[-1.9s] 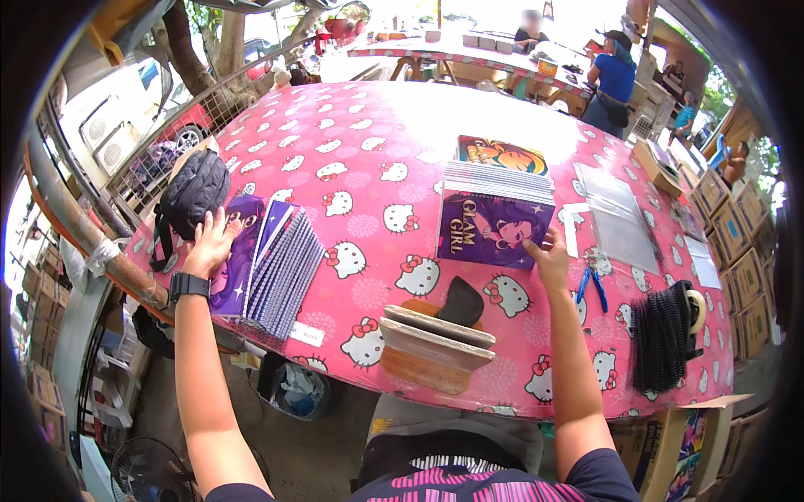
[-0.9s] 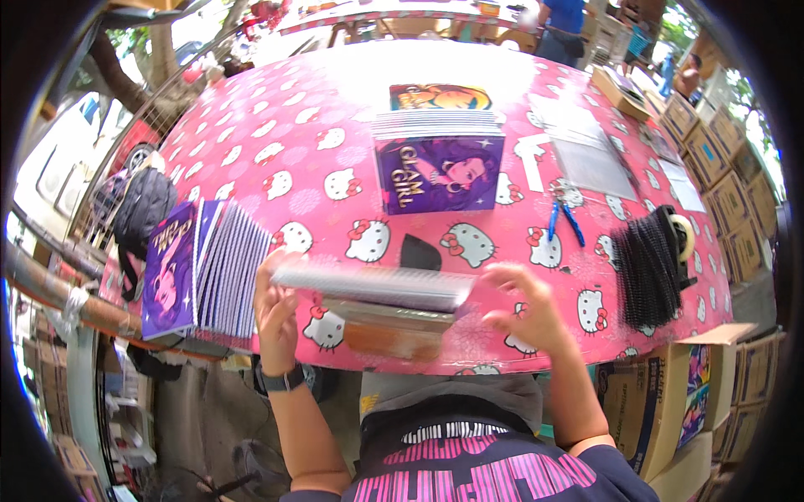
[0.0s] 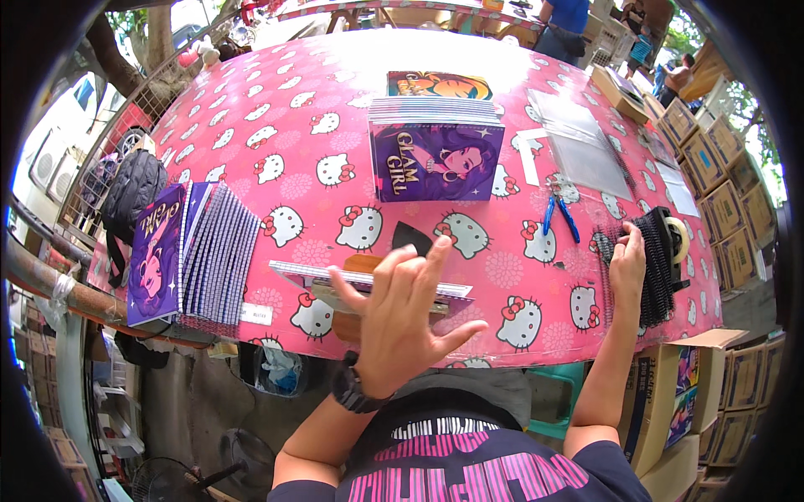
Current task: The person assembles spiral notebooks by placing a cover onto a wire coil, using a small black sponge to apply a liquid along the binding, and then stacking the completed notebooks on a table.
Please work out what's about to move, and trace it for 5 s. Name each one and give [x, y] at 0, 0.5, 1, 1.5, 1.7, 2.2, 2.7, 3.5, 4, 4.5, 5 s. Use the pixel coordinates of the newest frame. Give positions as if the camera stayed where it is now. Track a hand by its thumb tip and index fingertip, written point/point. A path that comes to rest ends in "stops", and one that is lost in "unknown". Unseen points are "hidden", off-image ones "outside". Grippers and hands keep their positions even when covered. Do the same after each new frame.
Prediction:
purple Glam Girl notebook: [371, 289] [362, 284] [361, 278] [351, 279] [351, 283] [360, 284] [358, 286] [391, 291] [395, 290] [399, 290] [411, 295]
small black sponge: [410, 238] [410, 238] [410, 238] [407, 240] [432, 245] [450, 247] [425, 246] [396, 273] [371, 241] [378, 244] [422, 240]
black spiral wire coil: [607, 276] [496, 285] [485, 293] [478, 305] [483, 319] [495, 309] [479, 298] [449, 303] [414, 287] [410, 281] [418, 282]
left hand: [464, 308]/[426, 253] [451, 292]/[443, 249] [456, 301]/[449, 261] [455, 293]/[443, 282] [449, 301]/[432, 265] [414, 303]/[392, 269] [379, 286]/[299, 236] [302, 272]/[293, 245] [314, 271]/[300, 244] [319, 273]/[308, 251] [422, 298]/[391, 271]
right hand: [618, 241]/[621, 225] [479, 288]/[472, 268] [465, 289]/[455, 271] [410, 283]/[394, 250] [433, 263]/[421, 247] [452, 272]/[445, 257] [444, 259]/[424, 252] [398, 267]/[396, 251] [380, 241]/[380, 229] [379, 254]/[382, 229] [414, 309]/[411, 270]

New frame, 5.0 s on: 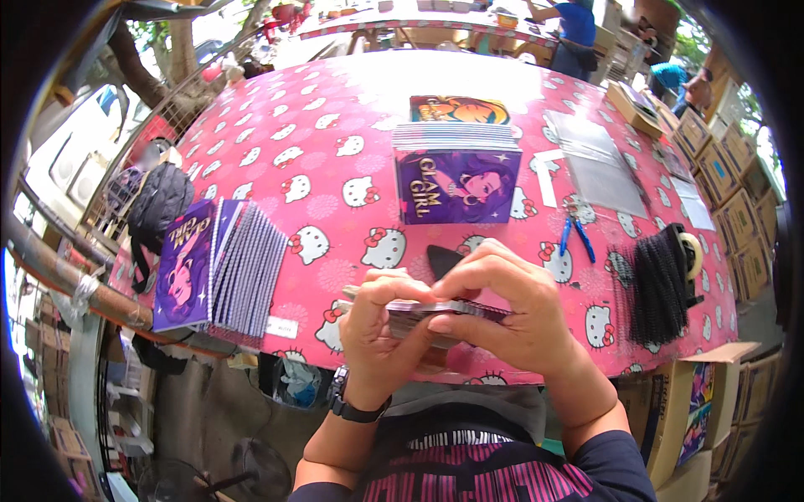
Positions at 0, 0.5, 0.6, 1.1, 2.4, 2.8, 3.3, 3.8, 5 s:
purple Glam Girl notebook: [433, 314] [441, 296] [343, 274] [192, 257] stops
purple Glam Girl notebook: [457, 187] [457, 187] [457, 187] [457, 187] [380, 309] [379, 309] [383, 305] stops
small black sponge: [443, 261] [443, 261] [443, 261] [443, 261] [443, 261] [443, 261] [443, 261] [443, 261] [493, 290]
black spiral wire coil: [440, 302] [443, 277] [328, 233] [215, 249] hidden hidden hidden hidden hidden
black spiral wire coil: hidden hidden hidden hidden hidden [617, 280] [511, 298] [507, 302] [516, 319]
left hand: [443, 317]/[416, 291] [390, 285]/[373, 270] [225, 284]/[223, 274] [150, 308]/[146, 302] [293, 299]/[292, 269] [295, 275]/[267, 247] [477, 310]/[465, 285] [477, 311]/[472, 284] [474, 312]/[460, 307]
right hand: [436, 326]/[434, 291] [456, 305]/[458, 243] [516, 267]/[539, 194] [506, 194]/[521, 180] [563, 264]/[574, 251] [612, 262]/[620, 252] [506, 307]/[495, 286] [497, 308]/[488, 299] [516, 294]/[477, 282]

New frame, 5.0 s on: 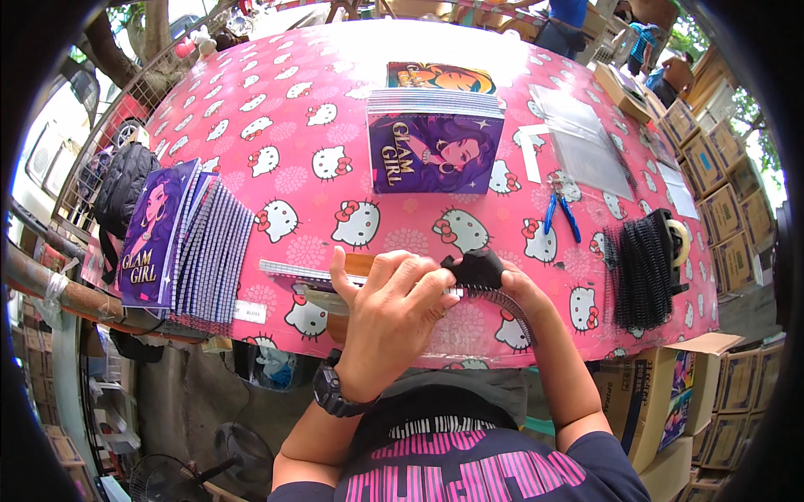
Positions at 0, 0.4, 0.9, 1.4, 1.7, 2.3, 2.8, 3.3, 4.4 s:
purple Glam Girl notebook: [358, 284] [359, 283] [356, 283] [366, 283] [376, 285] [387, 277] [397, 277] [418, 290] [141, 267]
small black sponge: [476, 269] [473, 256] [468, 268] [431, 274] [402, 243] [368, 250] [350, 230] [381, 234] [381, 234]
black spiral wire coil: [502, 302] [502, 285] [486, 307] [480, 296] [450, 287] [416, 284] [397, 274] [421, 280] [122, 253]
left hand: [457, 294]/[442, 288] [426, 299]/[407, 244] [414, 301]/[387, 235] [389, 296]/[351, 227] [379, 290]/[325, 225] [292, 274]/[279, 247] [290, 270]/[284, 245] [330, 285]/[320, 260] [32, 250]/[45, 227]
right hand: [501, 274]/[458, 259] [523, 254]/[458, 252] [488, 273]/[457, 263] [431, 265]/[413, 251] [408, 250]/[403, 243] [377, 257]/[358, 252] [349, 237]/[355, 217] [434, 261]/[426, 208] [540, 177]/[539, 143]

